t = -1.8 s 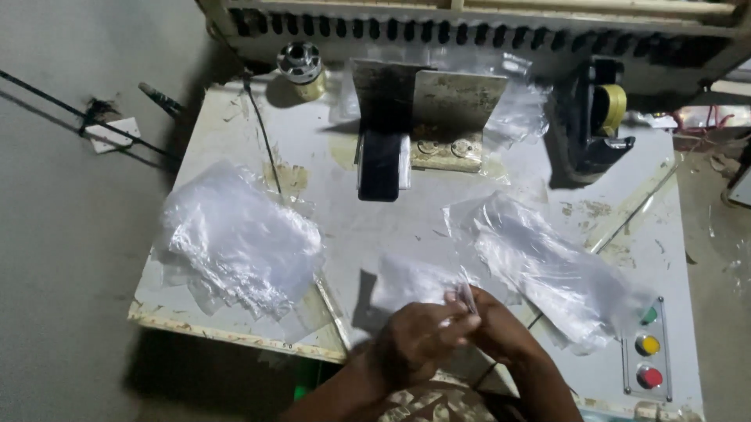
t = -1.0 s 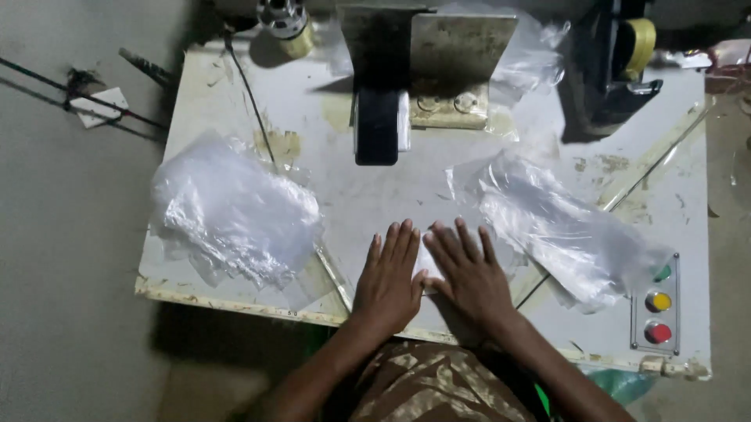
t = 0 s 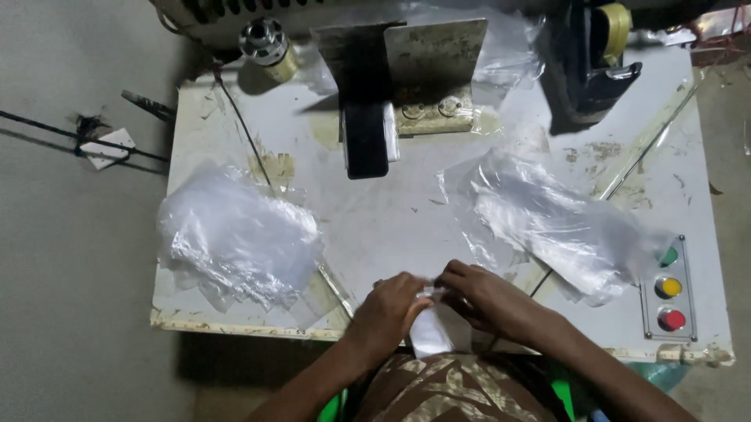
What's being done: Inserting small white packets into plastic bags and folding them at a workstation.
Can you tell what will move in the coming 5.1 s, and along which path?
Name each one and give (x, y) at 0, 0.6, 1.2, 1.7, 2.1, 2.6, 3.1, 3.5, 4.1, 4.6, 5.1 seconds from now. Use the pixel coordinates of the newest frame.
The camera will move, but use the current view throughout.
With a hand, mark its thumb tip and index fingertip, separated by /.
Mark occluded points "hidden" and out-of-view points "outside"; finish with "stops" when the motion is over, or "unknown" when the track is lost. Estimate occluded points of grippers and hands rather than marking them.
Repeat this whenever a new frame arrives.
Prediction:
folded white plastic packet: (437, 322) (428, 252) (439, 257) (458, 254) (470, 289) (470, 289) (465, 285) (462, 281) (552, 239) stops
stack of white plastic bags: (561, 229) (561, 229) (561, 229) (561, 229) (552, 219) (556, 230) (452, 343) (423, 342) (415, 331) (424, 273) (476, 241)
left hand: (428, 305)/(424, 277) (403, 231)/(419, 226) (432, 286)/(446, 268) (461, 286)/(475, 276) (460, 241)/(461, 212) (418, 204)/(432, 187) (420, 348)/(430, 331) (398, 362)/(399, 359) (403, 314)/(398, 312) (389, 277)/(371, 238) (270, 251)/(271, 249)
right hand: (446, 301)/(435, 291) (477, 203)/(476, 163) (635, 54)/(623, 78) (482, 287)/(487, 283) (548, 223)/(581, 182) (561, 231)/(564, 207) (479, 346)/(457, 337) (478, 330)/(477, 273) (442, 324)/(427, 314) (433, 301)/(437, 247) (472, 258)/(471, 240)

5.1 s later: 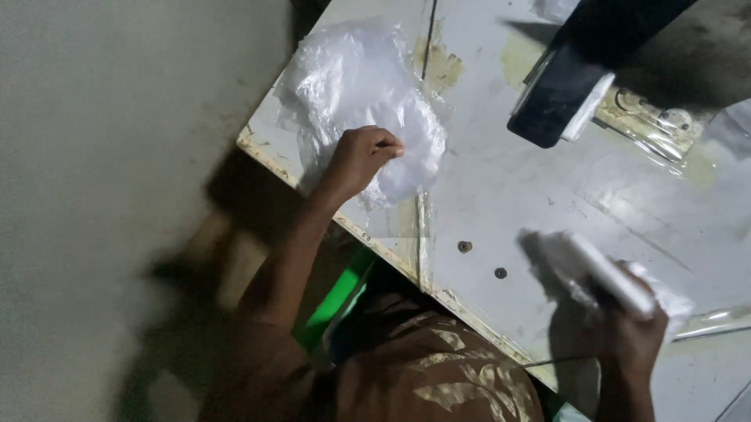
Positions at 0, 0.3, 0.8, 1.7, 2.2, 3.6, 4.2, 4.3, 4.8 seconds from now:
stack of white plastic bags: (596, 275) (531, 247) (612, 299) (565, 278) (562, 280) (597, 271) (599, 259) (607, 263) (642, 287)
clear plastic wrapper bag: (381, 147) (418, 152) (559, 227) (557, 275) (556, 272) (585, 266) (585, 255) (592, 259) (625, 282)
left hand: (400, 149)/(401, 148) (446, 182)/(450, 187) (536, 265)/(553, 229) (560, 284)/(584, 240) (529, 290)/(566, 255) (577, 268)/(597, 250) (548, 270)/(592, 274) (562, 276)/(597, 277) (591, 299)/(630, 313)
right hand: (586, 289)/(594, 271) (514, 271)/(529, 240) (632, 325)/(619, 293) (577, 268)/(552, 276) (507, 297)/(559, 261) (599, 274)/(608, 263) outside outside (705, 285)/(719, 271)

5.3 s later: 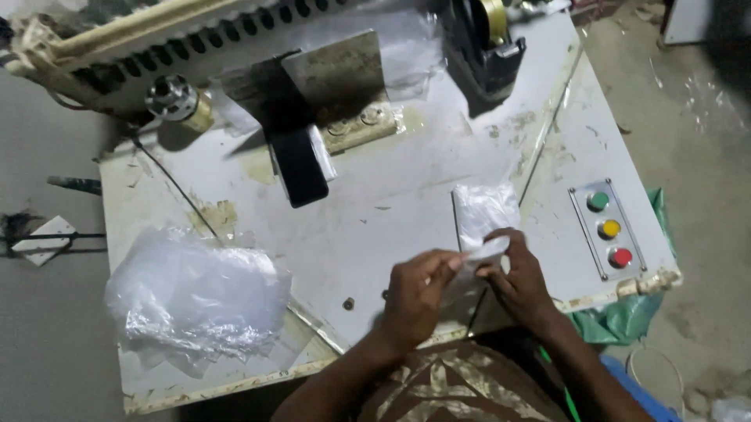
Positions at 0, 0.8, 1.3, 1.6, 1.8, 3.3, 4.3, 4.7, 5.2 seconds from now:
folded white plastic packet: (486, 213) (552, 265) hidden hidden hidden hidden hidden hidden hidden
stack of white plastic bags: (479, 256) (556, 242) hidden hidden hidden hidden hidden hidden hidden
clear plastic wrapper bag: (479, 256) (556, 242) hidden hidden hidden hidden hidden hidden hidden
left hand: (458, 258)/(470, 255) (518, 229)/(504, 209) (474, 260)/(478, 243) (318, 172)/(295, 160) (319, 143)/(278, 152) (408, 215)/(398, 192) (405, 218)/(407, 203) stops
right hand: (479, 270)/(495, 246) (579, 253)/(576, 238) (635, 288)/(632, 289) unknown

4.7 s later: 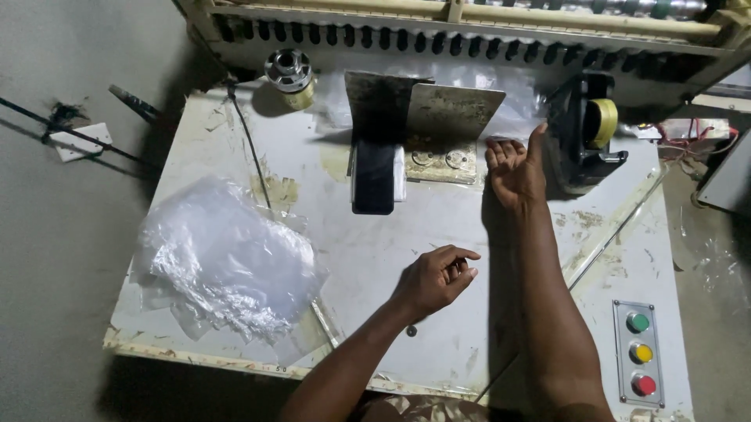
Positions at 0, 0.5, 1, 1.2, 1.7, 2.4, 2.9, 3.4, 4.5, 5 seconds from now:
stack of white plastic bags: (514, 103) (498, 94) (543, 151) (561, 197) (425, 332) (337, 292) (445, 289) (485, 296) (431, 363) (433, 311)
left hand: (472, 273)/(475, 260) (476, 272)/(479, 260) (510, 250)/(486, 225) (563, 244)/(539, 234) (430, 336)/(424, 332) (328, 288)/(337, 271) (440, 287)/(408, 287) (446, 328)/(447, 316) (414, 349)/(385, 367) (405, 307)/(414, 271)
right hand: (550, 125)/(511, 137) (515, 79)/(496, 97) (559, 172)/(555, 168) (575, 250)/(571, 239) (509, 311)/(479, 261) (544, 273)/(537, 261) (505, 308)/(484, 265) (471, 331)/(476, 319) (453, 365)/(439, 363) (444, 344)/(445, 300)

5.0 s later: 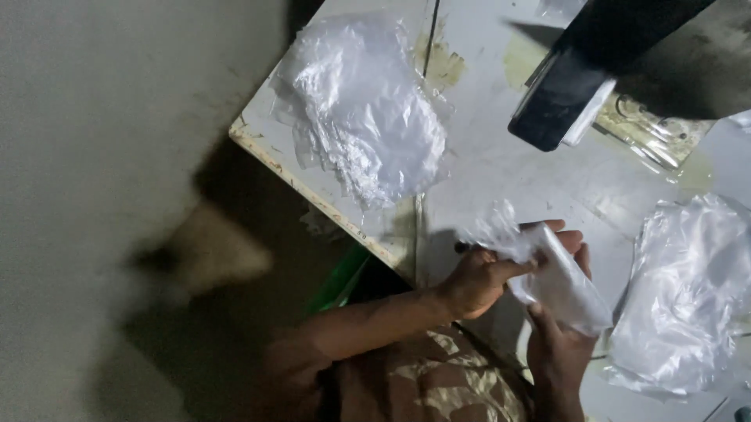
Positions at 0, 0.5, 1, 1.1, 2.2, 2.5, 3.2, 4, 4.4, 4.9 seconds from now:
stack of white plastic bags: (552, 272) (580, 271) (538, 280) (584, 266) (532, 273) (543, 271) (520, 300) (554, 288) (571, 278) (593, 286)
clear plastic wrapper bag: hidden (386, 181) (455, 249) (526, 226) (541, 275) (550, 266) (528, 290) (554, 288) (571, 278) (593, 286)
left hand: (540, 252)/(563, 223) (405, 179)/(400, 177) (445, 247)/(465, 248) (477, 244)/(483, 248) (534, 289)/(554, 244) (529, 276)/(552, 233) (523, 288)/(530, 265) (542, 261)/(564, 249) (528, 296)/(577, 292) (559, 306)/(598, 306)
right hand: (539, 307)/(564, 270) (568, 297)/(577, 286) (534, 293)/(538, 293) (560, 291)/(571, 276) (567, 275)/(546, 264) (537, 288)/(572, 253) (510, 314)/(555, 271) (582, 278)/(585, 272) outside outside

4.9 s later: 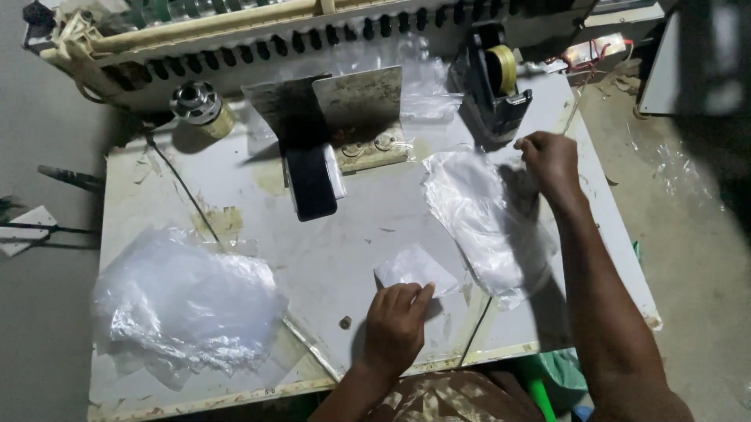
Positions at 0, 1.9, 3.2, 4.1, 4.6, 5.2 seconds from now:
stack of white plastic bags: (417, 274) (445, 294) (506, 264) stops
stack of white plastic bags: (487, 225) (422, 365) (437, 305) (442, 260) (383, 255) (397, 291)
clear plastic wrapper bag: (417, 274) (445, 294) (506, 264) stops
clear plastic wrapper bag: hidden hidden hidden (378, 258) (370, 255) (396, 289)
left hand: (417, 305)/(430, 284) (394, 402)/(413, 401) (277, 310)/(262, 300) (351, 295)/(363, 279) (405, 285)/(412, 275) (402, 299)/(385, 257)
right hand: (517, 146)/(513, 148) (465, 360)/(459, 307) (423, 326)/(414, 305) (424, 284)/(419, 281) (406, 272)/(405, 280) (415, 263)/(408, 279)

